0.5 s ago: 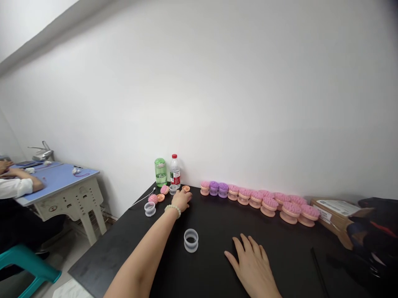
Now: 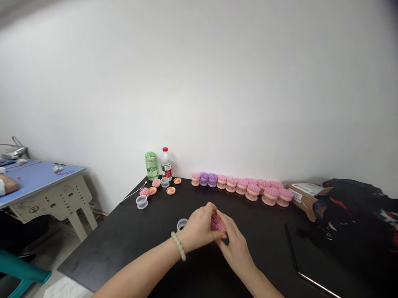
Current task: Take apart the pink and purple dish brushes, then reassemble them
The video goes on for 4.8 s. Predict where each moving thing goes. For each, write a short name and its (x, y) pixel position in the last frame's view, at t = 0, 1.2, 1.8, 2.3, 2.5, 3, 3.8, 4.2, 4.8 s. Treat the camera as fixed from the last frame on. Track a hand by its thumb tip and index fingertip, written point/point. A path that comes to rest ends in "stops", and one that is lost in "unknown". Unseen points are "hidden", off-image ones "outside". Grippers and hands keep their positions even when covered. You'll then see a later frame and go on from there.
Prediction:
clear plastic brush body: (182, 224) (201, 238) (202, 238) (202, 243) (201, 247) (205, 238) (207, 235) (206, 235) (200, 248)
pink bristle brush head: (217, 223) (217, 238) (220, 246) (218, 251) (217, 254) (221, 244) (222, 238) (221, 238) (213, 248)
left hand: (224, 236)/(217, 215) (216, 258)/(209, 235) (211, 243)/(211, 238) (212, 242)/(209, 247) (209, 231)/(208, 253) (214, 257)/(211, 227) (203, 227)/(206, 234) (204, 229)/(207, 236) (219, 271)/(214, 238)
right hand: (219, 230)/(216, 212) (215, 249)/(217, 225) (216, 258)/(214, 232) (215, 254)/(209, 243) (218, 254)/(205, 248) (216, 243)/(215, 233) (219, 248)/(220, 228) (218, 248)/(219, 226) (216, 253)/(209, 228)

